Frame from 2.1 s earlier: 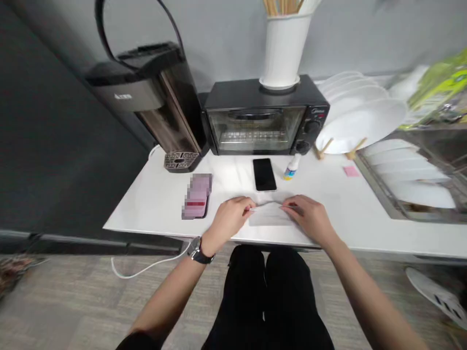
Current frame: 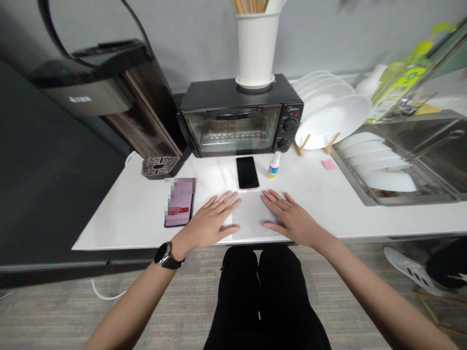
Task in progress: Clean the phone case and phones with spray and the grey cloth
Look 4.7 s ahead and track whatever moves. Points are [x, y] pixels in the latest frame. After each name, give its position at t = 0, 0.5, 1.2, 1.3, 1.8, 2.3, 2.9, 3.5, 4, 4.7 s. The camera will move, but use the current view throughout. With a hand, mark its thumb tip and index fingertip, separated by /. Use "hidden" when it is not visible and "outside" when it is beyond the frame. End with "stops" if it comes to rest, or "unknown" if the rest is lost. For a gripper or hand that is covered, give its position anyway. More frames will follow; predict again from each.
small white spray bottle: [274, 165] [274, 165] [274, 165] [274, 165] [274, 165] [273, 162] [263, 167] [265, 173] [264, 170] [271, 158]
small clear bottle cap: [277, 155] [277, 155] [277, 155] [277, 155] [277, 155] hidden hidden hidden hidden [252, 160]
left hand: [238, 228]/[241, 200] [238, 230]/[242, 200] [243, 224]/[245, 196] [246, 227]/[247, 198] [251, 232]/[252, 202] [258, 165]/[257, 145] [256, 167]/[257, 164] [258, 167]/[257, 171] [258, 166]/[259, 165] [252, 163]/[254, 157]
right hand: [265, 222]/[260, 195] [266, 220]/[265, 192] [260, 225]/[256, 195] [258, 227]/[254, 196] [254, 228]/[251, 197] [263, 159]/[267, 154] [253, 170]/[256, 171] [253, 173]/[257, 179] [254, 172]/[249, 170] [262, 161]/[263, 156]

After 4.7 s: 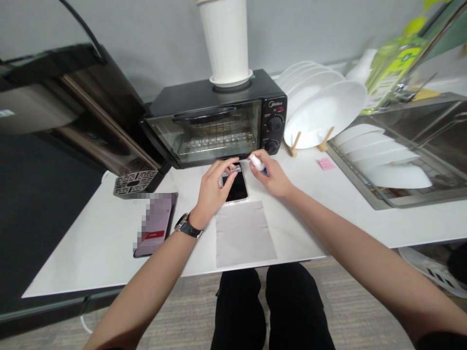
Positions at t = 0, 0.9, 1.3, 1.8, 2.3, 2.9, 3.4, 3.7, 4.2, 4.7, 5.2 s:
small white spray bottle: [258, 164] [278, 152] [280, 151] [265, 178] [269, 213] [257, 218] [261, 218] [261, 216] [288, 161] [285, 158] [285, 158]
left hand: [236, 172]/[238, 164] [268, 171]/[270, 167] [261, 178]/[265, 165] [232, 186]/[239, 185] [233, 189]/[239, 188] [230, 186]/[234, 188] [229, 185]/[234, 186] [228, 185]/[234, 185] [224, 184]/[234, 178] [242, 193]/[243, 184] [229, 189]/[223, 168]
right hand: [249, 168]/[249, 162] [266, 151]/[269, 135] [268, 150]/[269, 137] [255, 168]/[254, 160] [263, 197]/[247, 196] [252, 223]/[242, 219] [256, 226]/[246, 220] [254, 224]/[246, 219] [275, 169]/[291, 136] [253, 185]/[243, 184] [239, 170]/[237, 169]

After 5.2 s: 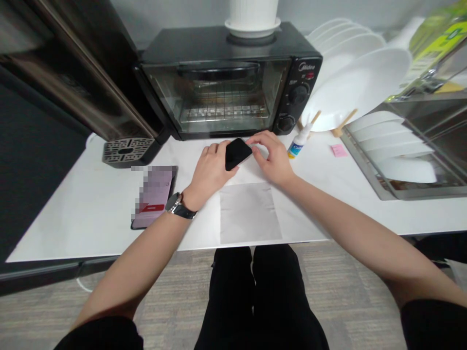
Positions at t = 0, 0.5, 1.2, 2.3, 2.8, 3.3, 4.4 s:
black-screened smartphone: [236, 154] [249, 158] [255, 158] [244, 148] [204, 132] [237, 155] [235, 161]
clear phone case: [237, 156] [250, 158] [256, 157] [249, 153] [258, 163] [264, 160] [228, 169]
left hand: [234, 167]/[229, 143] [237, 171]/[246, 137] [240, 172]/[246, 137] [253, 167]/[236, 125] [223, 143]/[198, 105] [242, 167]/[239, 141] [222, 199]/[210, 164]
right hand: [251, 146]/[246, 145] [263, 132]/[250, 144] [266, 128]/[256, 148] [260, 136]/[258, 148] [269, 131]/[267, 142] [281, 127]/[275, 139] [263, 183]/[260, 180]

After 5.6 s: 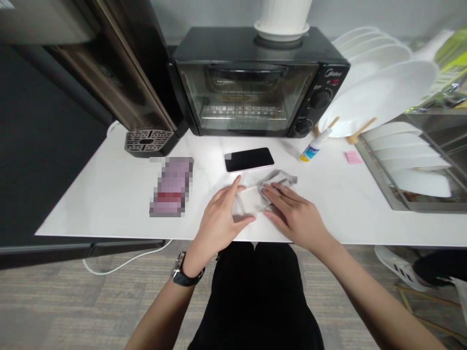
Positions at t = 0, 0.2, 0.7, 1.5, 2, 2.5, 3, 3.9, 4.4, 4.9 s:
grey cloth: [271, 187] [251, 191] [271, 184] [252, 191] [265, 189] [285, 185] [278, 190] [274, 183] [268, 192] [256, 193]
clear phone case: [259, 195] [266, 193] [257, 193] [268, 190] [261, 192] [263, 193] [262, 194] [260, 193] [263, 194] [266, 190]
right hand: [265, 212]/[258, 193] [247, 228]/[232, 208] [262, 207]/[262, 189] [239, 225]/[240, 204] [249, 208]/[256, 191] [269, 199]/[272, 188] [270, 209]/[269, 199] [265, 200]/[267, 187] [265, 217]/[261, 206] [244, 217]/[247, 195]

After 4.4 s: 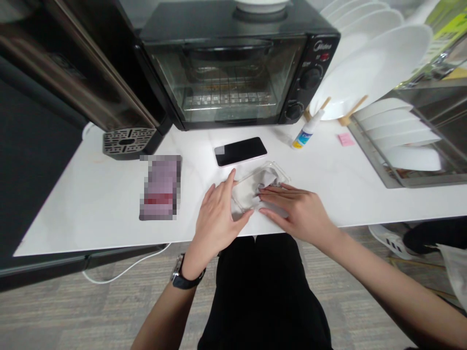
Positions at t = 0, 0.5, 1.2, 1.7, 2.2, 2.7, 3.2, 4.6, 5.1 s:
grey cloth: [263, 184] [251, 185] [259, 182] [279, 180] [248, 188] [284, 174] [262, 182] [253, 185] [259, 181]
clear phone case: [258, 186] [260, 181] [263, 184] [260, 186] [267, 180] [263, 182] [266, 182] [269, 179] [269, 177]
left hand: [248, 208]/[236, 168] [246, 209]/[237, 168] [246, 205]/[249, 163] [248, 203]/[266, 169] [249, 204]/[257, 161] [250, 203]/[258, 163] [248, 204]/[255, 161] [248, 202]/[256, 160] [253, 199]/[257, 153]
right hand: [261, 209]/[257, 199] [240, 212]/[241, 188] [253, 206]/[248, 188] [282, 206]/[271, 196] [249, 225]/[241, 198] [285, 197]/[276, 182] [267, 220]/[257, 200] [262, 221]/[249, 203] [249, 198]/[248, 183]

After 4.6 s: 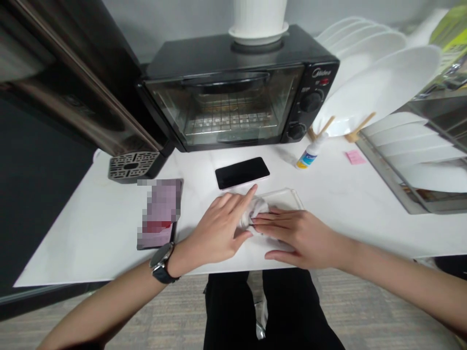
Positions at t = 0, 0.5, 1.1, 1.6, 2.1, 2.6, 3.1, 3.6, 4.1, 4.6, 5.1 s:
grey cloth: [255, 213] [263, 208] [287, 199] [290, 206] [266, 215] [249, 212] [271, 203] [294, 206] [280, 211] [259, 216] [254, 215]
clear phone case: [273, 206] [273, 204] [268, 208] [269, 207] [272, 206] [272, 204] [261, 206] [265, 208] [266, 208] [271, 209] [272, 207]
right hand: [267, 255]/[251, 233] [252, 228]/[251, 209] [274, 216]/[270, 202] [283, 221]/[277, 210] [263, 237]/[256, 225] [240, 239]/[241, 218] [257, 224]/[256, 202] [279, 223]/[273, 207] [276, 235]/[264, 219] [251, 254]/[244, 229] [240, 250]/[237, 224]

